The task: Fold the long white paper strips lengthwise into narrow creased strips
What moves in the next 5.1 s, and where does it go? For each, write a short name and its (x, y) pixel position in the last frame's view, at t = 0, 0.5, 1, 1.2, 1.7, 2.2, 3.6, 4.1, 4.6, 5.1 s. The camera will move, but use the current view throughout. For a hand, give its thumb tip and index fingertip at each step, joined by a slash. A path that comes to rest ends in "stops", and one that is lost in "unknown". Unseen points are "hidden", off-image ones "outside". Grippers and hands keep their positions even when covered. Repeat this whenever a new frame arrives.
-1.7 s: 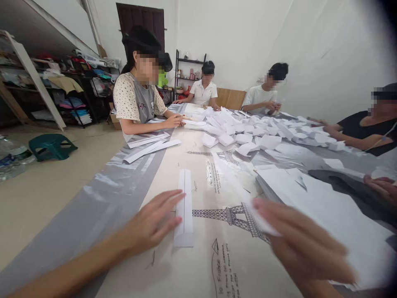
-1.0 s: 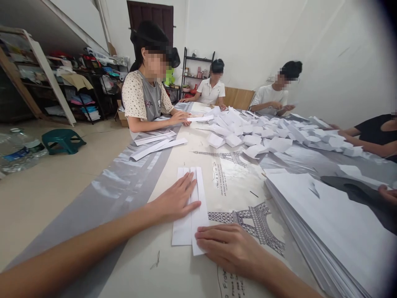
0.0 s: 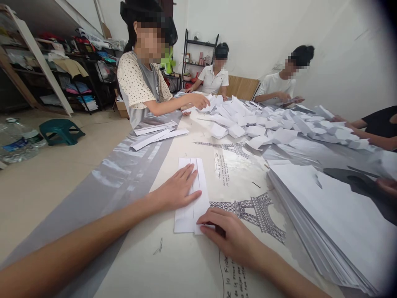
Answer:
right hand: (205, 227)/(198, 229) (204, 224)/(200, 223) (199, 231)/(199, 238) (199, 229)/(201, 237) (198, 227)/(199, 232) (203, 222)/(202, 224) (200, 232)/(198, 236) (201, 229)/(198, 234) (202, 230)/(199, 235) (203, 225)/(202, 226)

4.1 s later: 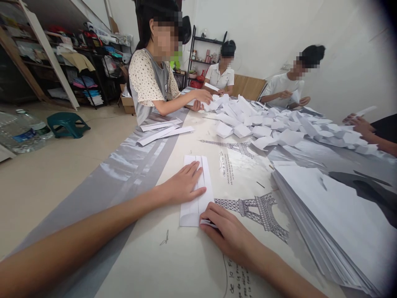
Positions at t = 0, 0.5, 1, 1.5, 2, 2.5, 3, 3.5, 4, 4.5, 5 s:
left hand: (206, 190)/(205, 169) (206, 190)/(205, 170) (207, 189)/(205, 169) (206, 190)/(204, 169) (206, 189)/(203, 169) (205, 189)/(202, 169) (202, 166)/(206, 160) (194, 246)/(204, 223) (199, 252)/(203, 221) (198, 251)/(205, 222) (196, 251)/(209, 221)
right hand: (206, 223)/(203, 228) (207, 224)/(204, 229) (207, 220)/(207, 220) (206, 217)/(204, 217) (214, 228)/(202, 224) (207, 258)/(202, 227) (206, 259)/(200, 225) (207, 258)/(200, 225) (204, 258)/(202, 224) (203, 260)/(201, 223) (209, 241)/(203, 223)

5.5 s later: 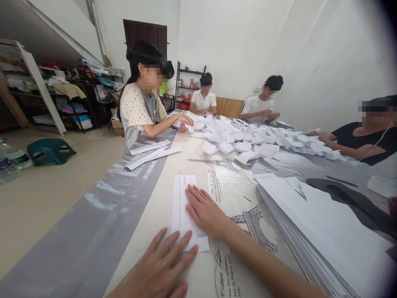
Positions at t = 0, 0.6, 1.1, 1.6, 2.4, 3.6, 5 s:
folded white paper strip with end flap: (196, 211) (195, 211) (194, 210) (196, 210) (194, 205) (195, 211) (203, 217)
left hand: (184, 281)/(200, 250) (203, 285)/(204, 250) (206, 282)/(208, 249) (207, 296)/(212, 252) unknown

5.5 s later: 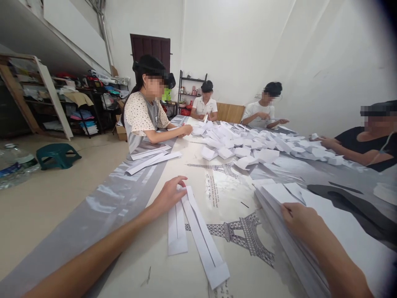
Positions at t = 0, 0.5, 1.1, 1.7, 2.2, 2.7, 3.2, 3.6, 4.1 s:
folded white paper strip with end flap: (202, 233) (176, 168) (150, 165) stops
long plain white paper strip: (284, 202) (293, 204) (307, 207) (203, 198) (192, 199) (190, 203) (193, 207) (192, 206) (188, 204)
left hand: (186, 191)/(188, 181) (154, 159)/(152, 158) (129, 161)/(124, 165) (193, 187)/(190, 198) (189, 189)/(182, 200) (190, 189)/(186, 200) (176, 178)/(190, 199) (187, 189)/(186, 199) (188, 188)/(181, 198)

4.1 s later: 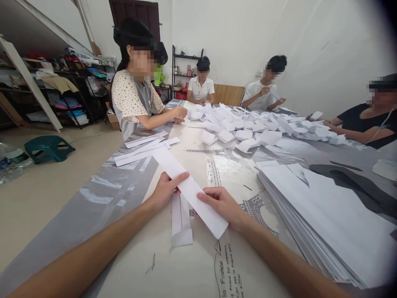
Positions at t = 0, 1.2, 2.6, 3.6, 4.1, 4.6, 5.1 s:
long plain white paper strip: (190, 190) (180, 183) (196, 204) (195, 208) (194, 215) (202, 216) (203, 215)
left hand: (189, 174)/(182, 184) (174, 163)/(176, 167) (195, 181)/(195, 187) (194, 180)/(189, 190) (196, 183)/(185, 192) (188, 172)/(186, 181) (181, 166)/(182, 172)
right hand: (198, 193)/(196, 204) (199, 193)/(197, 211) (198, 192)/(200, 203) (197, 194)/(202, 206) (196, 195)/(203, 208) (197, 194)/(201, 206) (199, 194)/(201, 206)

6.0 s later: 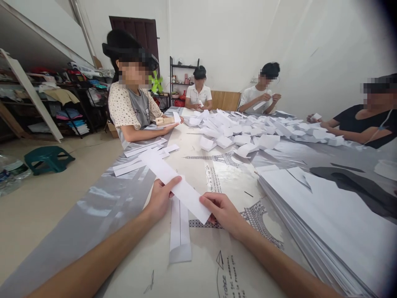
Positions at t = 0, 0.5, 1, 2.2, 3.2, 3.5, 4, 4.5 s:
long plain white paper strip: (176, 184) (170, 182) (167, 176) (172, 180) (180, 195) stops
left hand: (182, 178)/(175, 188) (176, 175)/(172, 184) (190, 185)/(180, 192) (188, 186)/(184, 191) (182, 177)/(182, 182) stops
right hand: (200, 197)/(202, 212) (201, 195)/(208, 213) (200, 198)/(207, 216) (201, 200)/(205, 216) (196, 205)/(201, 217) (196, 207)/(201, 219) stops

